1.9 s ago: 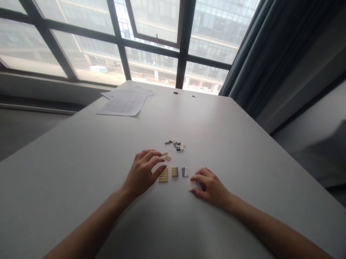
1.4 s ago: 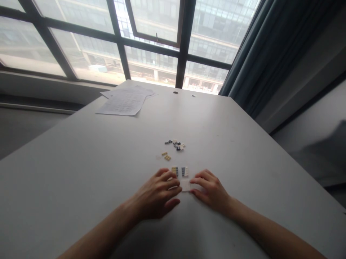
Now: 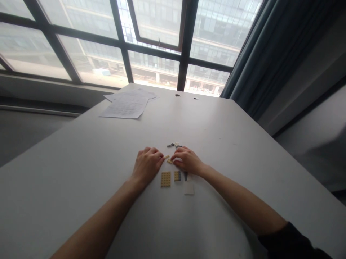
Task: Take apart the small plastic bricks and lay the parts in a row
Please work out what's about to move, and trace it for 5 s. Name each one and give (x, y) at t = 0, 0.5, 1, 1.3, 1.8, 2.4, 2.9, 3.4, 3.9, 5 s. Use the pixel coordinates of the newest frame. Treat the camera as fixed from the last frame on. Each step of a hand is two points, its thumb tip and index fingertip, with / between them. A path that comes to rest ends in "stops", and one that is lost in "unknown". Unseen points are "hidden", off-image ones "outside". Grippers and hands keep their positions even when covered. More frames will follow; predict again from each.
small tan plate: (167, 157) (167, 159) (168, 160) (168, 160) (168, 160) (169, 159) (174, 158) (201, 171) (199, 172) hidden
small tan plate: (170, 161) (170, 161) (174, 158) (173, 160) (170, 162) (169, 162) (174, 161) (201, 174) (199, 175) hidden
left hand: (165, 157)/(164, 159) (170, 162)/(164, 160) (167, 162)/(167, 160) (167, 162)/(167, 159) (168, 162)/(167, 158) (164, 159)/(164, 155) (162, 156)/(162, 156) (162, 157)/(162, 157) (162, 157)/(162, 157) (150, 148)/(150, 149)
right hand: (174, 162)/(171, 161) (169, 156)/(168, 157) (176, 156)/(172, 154) (174, 159)/(172, 158) (172, 163)/(171, 157) (170, 164)/(170, 158) (175, 162)/(175, 158) (202, 174)/(202, 170) (201, 176)/(200, 172) (166, 177)/(168, 174)

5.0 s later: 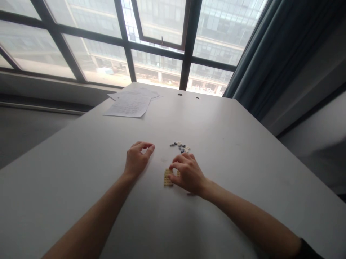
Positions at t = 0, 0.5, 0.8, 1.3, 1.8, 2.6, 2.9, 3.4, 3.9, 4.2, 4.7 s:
white studded plate: (188, 149) (188, 149) (188, 149) (188, 149) (188, 149) (195, 151) (201, 156) (198, 174) stops
left hand: (154, 147)/(154, 148) (152, 147)/(153, 148) (153, 147)/(153, 148) (153, 148)/(153, 149) (156, 149)/(156, 149) (157, 151)/(157, 151) (158, 151)/(158, 151) (159, 151)/(158, 152) (159, 151)/(159, 152) (159, 151)/(159, 152) (179, 154)/(181, 148)
right hand: (169, 176)/(171, 173) (158, 176)/(162, 175) (158, 177)/(161, 173) (158, 176)/(161, 176) (191, 150)/(188, 145) (195, 155)/(193, 151) (202, 156)/(199, 158) (199, 178)/(198, 171) unknown

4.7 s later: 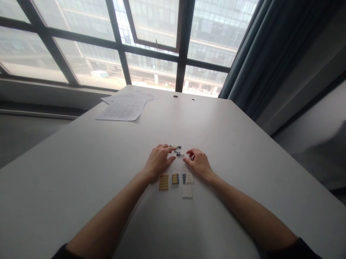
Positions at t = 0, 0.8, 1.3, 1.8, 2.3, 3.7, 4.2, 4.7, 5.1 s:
small white brick: (183, 155) (189, 156) (190, 155) (197, 156) (202, 159) (190, 183) (198, 194) (196, 188) (193, 184)
small white plates: (175, 146) (175, 146) (174, 146) (188, 163) (190, 167) stops
left hand: (174, 156)/(176, 150) (174, 146)/(176, 143) (174, 146)/(174, 146) (186, 164)/(192, 163) (190, 164)/(191, 165) (186, 183)/(187, 186) (189, 216)/(192, 202) (189, 212)/(190, 204) (189, 212)/(189, 206)
right hand: (185, 158)/(187, 154) (190, 158)/(187, 155) (191, 157)/(189, 153) (199, 159)/(197, 155) (203, 162)/(201, 158) (194, 185)/(191, 184) (205, 194)/(201, 196) (201, 189)/(200, 191) (196, 185)/(197, 188)

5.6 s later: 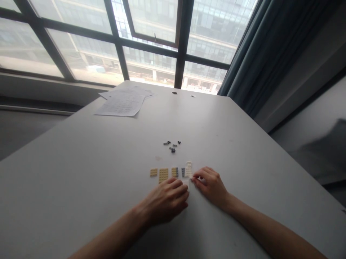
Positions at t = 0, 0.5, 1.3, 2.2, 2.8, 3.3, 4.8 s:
small gray plate: (165, 144) (165, 144) (161, 149) (173, 160) stops
small gray plate: (175, 145) (175, 145) (178, 147) (180, 160) (175, 164) stops
thin gray plate: (170, 149) (170, 149) (170, 149) hidden hidden hidden (189, 150)
black square brick: (173, 151) (173, 151) (173, 151) (173, 151) (173, 151) (173, 151) (182, 161)
left hand: (189, 203)/(189, 199) (161, 147)/(163, 142) (164, 151)/(161, 151) (173, 161)/(176, 160) (172, 161)/(173, 163) (168, 151)/(170, 149) (182, 163)/(183, 162)
right hand: (194, 178)/(195, 181) (192, 153)/(188, 150) (182, 147)/(176, 147) (181, 161)/(179, 160) (177, 164)/(174, 162) (179, 151)/(176, 148) (192, 151)/(190, 151)

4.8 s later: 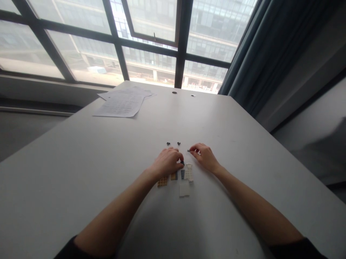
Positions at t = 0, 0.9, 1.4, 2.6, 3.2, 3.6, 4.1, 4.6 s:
thin gray plate: (189, 151) (203, 166) (203, 169) (181, 173) stops
tiny black piece: (168, 144) (168, 144) (168, 144) (168, 144) (168, 144) (168, 144) (168, 144) (168, 152)
tiny black piece: (179, 144) (179, 144) (179, 144) (179, 144) (179, 144) (179, 144) (179, 146) (178, 153)
left hand: (181, 164)/(183, 163) (153, 150)/(152, 151) (148, 155)/(148, 155) (149, 157)/(150, 158) (149, 157)/(150, 158) (161, 152)/(160, 149) (170, 144)/(169, 144) (166, 154)/(169, 152)
right hand: (192, 152)/(190, 152) (204, 167)/(202, 167) (210, 172)/(204, 170) (182, 179)/(179, 171) (186, 171)/(183, 161) (185, 145)/(186, 143) (180, 146)/(179, 145) (182, 154)/(179, 150)

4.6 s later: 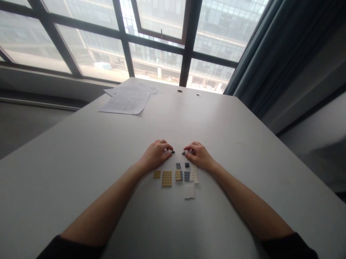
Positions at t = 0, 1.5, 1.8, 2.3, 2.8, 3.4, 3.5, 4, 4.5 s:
white studded plate: (195, 176) (195, 176) (195, 176) hidden hidden (228, 173) (241, 174) (252, 175) (254, 176)
gray and white plates: (188, 176) (188, 176) (188, 176) (188, 176) (188, 173) (224, 174) (236, 175) (247, 177) (248, 176)
thin gray plate: (185, 176) (185, 176) (185, 176) (185, 176) (186, 173) (221, 173) (234, 174) (244, 176) (245, 176)
tiny black piece: (173, 152) (175, 160) stops
tiny black piece: (183, 153) (180, 159) stops
left hand: (171, 153)/(173, 151) (167, 157)/(168, 157) (143, 162)/(141, 164) (144, 165)/(144, 164) stops
right hand: (186, 154)/(183, 150) (189, 156)/(189, 158) (212, 176)/(211, 178) (193, 193)/(194, 179) (178, 196)/(183, 181) (224, 188)/(221, 177) (237, 188)/(234, 178) (248, 185)/(244, 174) (200, 172)/(191, 166)

